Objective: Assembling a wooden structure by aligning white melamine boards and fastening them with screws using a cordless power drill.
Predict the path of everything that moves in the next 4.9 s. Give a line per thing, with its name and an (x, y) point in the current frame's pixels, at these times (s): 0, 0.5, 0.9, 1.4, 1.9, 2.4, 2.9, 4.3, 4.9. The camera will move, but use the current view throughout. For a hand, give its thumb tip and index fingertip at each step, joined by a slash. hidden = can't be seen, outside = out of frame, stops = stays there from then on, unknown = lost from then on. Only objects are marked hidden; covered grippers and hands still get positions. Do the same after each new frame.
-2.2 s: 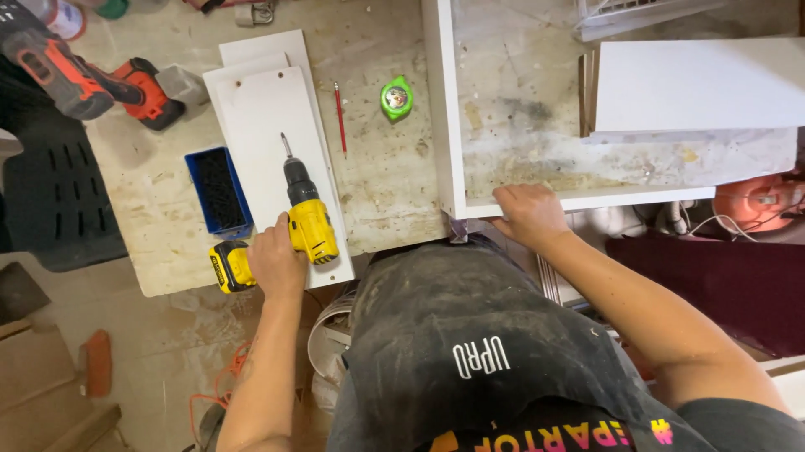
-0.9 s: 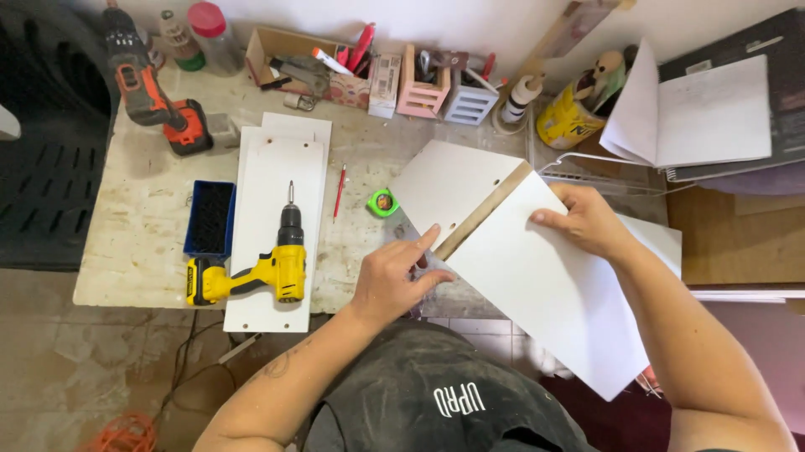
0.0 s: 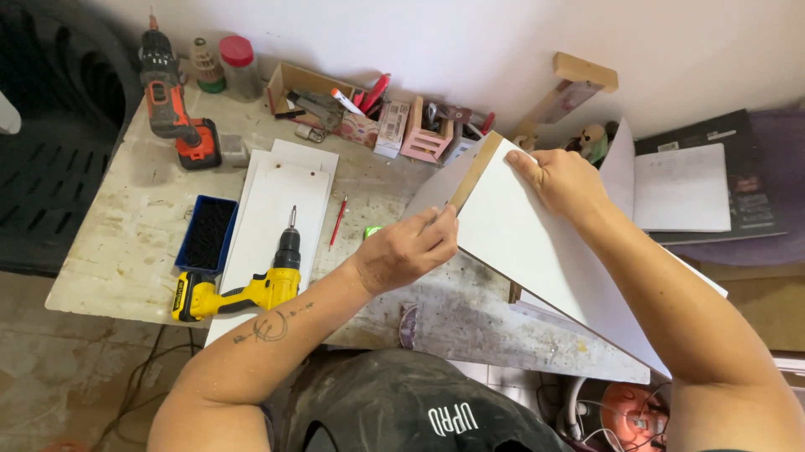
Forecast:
L-shaped white board assembly: (484, 195) (479, 193) (510, 239) (504, 237) (497, 252) (527, 268) (464, 273) (387, 283) (389, 288)
left hand: (450, 230)/(456, 226) (438, 232)/(443, 227) (297, 243)/(306, 242) (215, 227)/(226, 220) (215, 218)/(222, 216) (228, 213)/(234, 208) (398, 275)/(397, 269) (376, 342)/(380, 328) (386, 333)/(389, 326)
right hand: (511, 154)/(527, 181) (507, 152)/(520, 170) (545, 207)/(554, 235) (546, 209)/(566, 230) (533, 214)/(565, 248) (571, 230)/(570, 264) (469, 208)/(515, 228) (307, 285)/(335, 278) (335, 291)/(347, 282)

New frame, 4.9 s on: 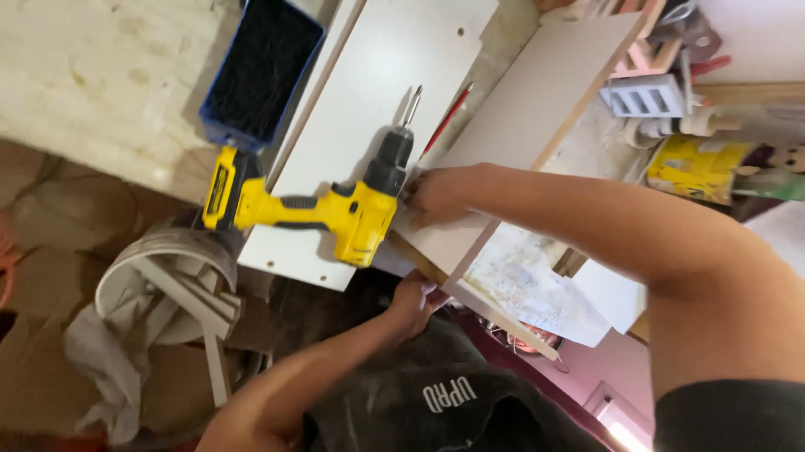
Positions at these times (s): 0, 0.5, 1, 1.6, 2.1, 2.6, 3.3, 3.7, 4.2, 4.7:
yellow cordless drill: (358, 217) (358, 217) (358, 217) (358, 217) (358, 217) (352, 215) (339, 405) (342, 380) stops
L-shaped white board assembly: (468, 239) (453, 270) (443, 268) (437, 261) (439, 248) (442, 245) (435, 232) stops
left hand: (438, 281)/(436, 263) (432, 299)/(426, 288) (410, 290)/(418, 284) (408, 295)/(404, 292) (413, 287)/(409, 296) (309, 244)/(326, 194) (370, 424)/(361, 424) (362, 388)/(370, 408) stops
right hand: (413, 230)/(422, 213) (464, 262)/(442, 237) (443, 262)/(431, 268) (451, 248)/(434, 252) (460, 229)/(436, 230) (473, 211)/(444, 216) (461, 213)/(450, 203) (463, 215)/(449, 203) (464, 212)/(447, 204) (459, 216)/(433, 209)

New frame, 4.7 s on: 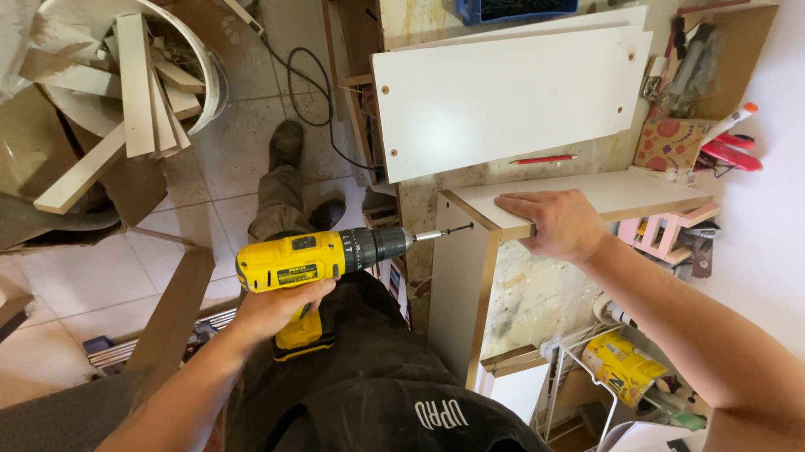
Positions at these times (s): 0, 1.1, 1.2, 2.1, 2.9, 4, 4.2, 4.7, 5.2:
yellow cordless drill: (302, 264) (308, 253) (308, 253) (320, 258) (331, 252) (333, 258) (334, 258) (336, 257) (325, 256)
left hand: (331, 279)/(319, 306) (339, 266)/(323, 295) (337, 268)/(330, 288) (351, 273)/(345, 284) (365, 271)/(367, 278) (372, 281)/(345, 314) (374, 279)/(346, 311) (375, 270)/(355, 297) (365, 273)/(344, 307)
right hand: (513, 227)/(500, 204) (510, 229)/(498, 205) (510, 228)/(499, 206) (519, 221)/(498, 206) (535, 216)/(498, 208) (522, 216)/(497, 205) (525, 219)/(496, 202) stops

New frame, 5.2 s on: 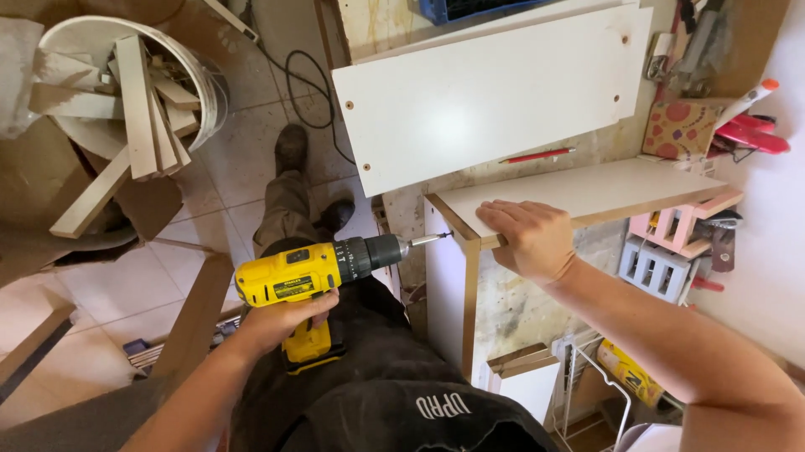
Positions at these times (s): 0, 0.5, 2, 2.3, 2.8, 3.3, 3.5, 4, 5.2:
yellow cordless drill: (301, 276) (294, 275) (253, 279) (255, 299) (258, 340) (283, 354) (289, 327) (548, 339) (274, 361)
L-shaped white board assembly: (467, 230) (466, 230) (460, 237) (471, 239) (675, 424) (725, 449) outside outside outside
black screw: (448, 234) (446, 234) (452, 239) (452, 239) outside outside outside hidden outside
black screw: (432, 213) (432, 213) (432, 213) (432, 213) (599, 307) (700, 318) (684, 343) hidden (546, 411)
left hand: (337, 293)/(319, 328) (328, 287)/(328, 302) (289, 290)/(291, 306) (295, 311)/(287, 335) (292, 362)/(308, 342) (320, 391)/(345, 359) (330, 367)/(357, 340) (517, 386)/(561, 371) (352, 395)/(385, 373)
right hand: (507, 228)/(480, 214) (504, 226)/(481, 215) (457, 271)/(442, 218) (521, 232)/(488, 220) outside/(767, 440) outside outside outside outside

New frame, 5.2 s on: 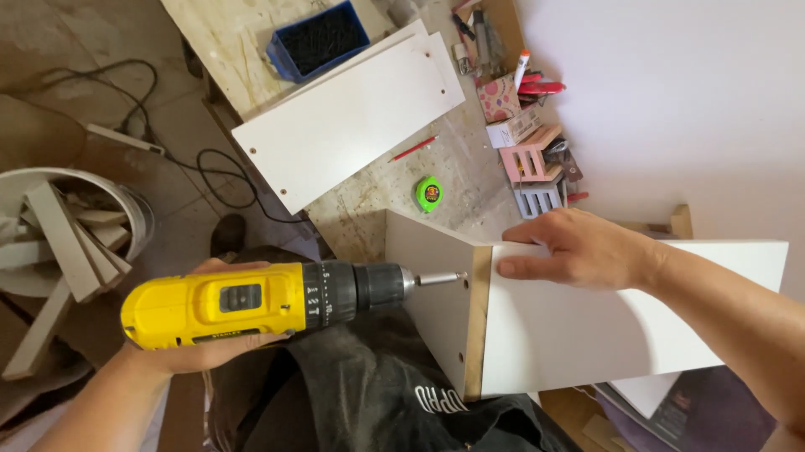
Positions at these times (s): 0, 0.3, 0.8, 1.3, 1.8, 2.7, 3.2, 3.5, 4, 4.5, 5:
yellow cordless drill: (258, 303) (275, 308) (287, 300) (292, 284) (278, 264) (288, 219) (311, 212) (323, 221) (248, 183) (195, 221) outside
L-shaped white board assembly: (487, 320) (488, 322) (494, 319) (498, 317) (499, 297) (503, 289) (505, 292) (512, 290) (518, 306) (526, 326) (513, 293)
black screw: (462, 358) (458, 357) (465, 352) (469, 351) (469, 328) (470, 319) (472, 321) (480, 318) (489, 342) (495, 354) (479, 318)
black screw: (465, 284) (475, 283) (479, 282) (480, 286) (479, 273) (488, 265) (493, 259) (498, 261) (493, 285) (506, 285) (500, 258)
left hand: (322, 310)/(339, 288) (320, 310)/(333, 285) (319, 318)/(328, 293) (318, 315)/(326, 292) (288, 304)/(313, 286) (302, 261)/(325, 249) (331, 251)/(325, 271) (343, 258)/(340, 274) (297, 209)/(309, 207) (251, 224)/(251, 230) outside
right hand: (507, 265)/(542, 274) (506, 265)/(533, 280) (513, 259)/(531, 278) (518, 262)/(532, 274) (514, 245)/(532, 261) (518, 237)/(529, 257) (524, 236)/(524, 259) (522, 238)/(538, 263) (505, 346)/(534, 232) (508, 381)/(548, 251) (494, 335)/(540, 224)

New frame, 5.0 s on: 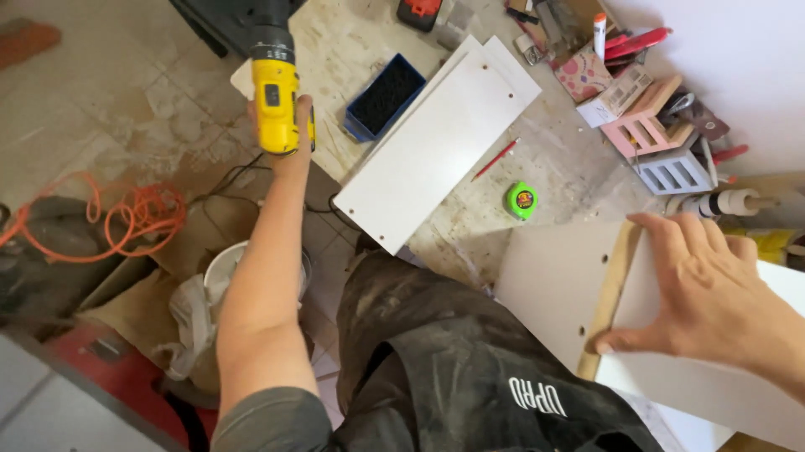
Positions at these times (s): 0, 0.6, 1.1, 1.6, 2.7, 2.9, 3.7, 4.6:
yellow cordless drill: (277, 100) (300, 81) (228, 106) (289, 178) (360, 356) (354, 347) (363, 340) (366, 342)
L-shaped white board assembly: (616, 301) (607, 304) (684, 276) (659, 231) (464, 242) (456, 247) (450, 256) (449, 256)
black screw: (581, 331) (574, 334) (650, 313) (652, 249) hidden hidden (442, 266) (443, 267)
black screw: (604, 259) (596, 262) (664, 235) (614, 192) hidden hidden hidden hidden
left hand: (306, 96)/(267, 87) (326, 81)/(310, 77) (267, 97)/(270, 104) (334, 173)/(320, 159) (387, 350)/(387, 348) (381, 359)/(377, 370) (386, 350)/(388, 362) (391, 348)/(390, 367)
right hand: (601, 350)/(639, 218) (588, 363)/(618, 271) (685, 332)/(676, 301) (717, 258)/(672, 228) (479, 228)/(467, 232) (468, 236)/(459, 240) (470, 234)/(452, 241) (470, 237)/(451, 241)

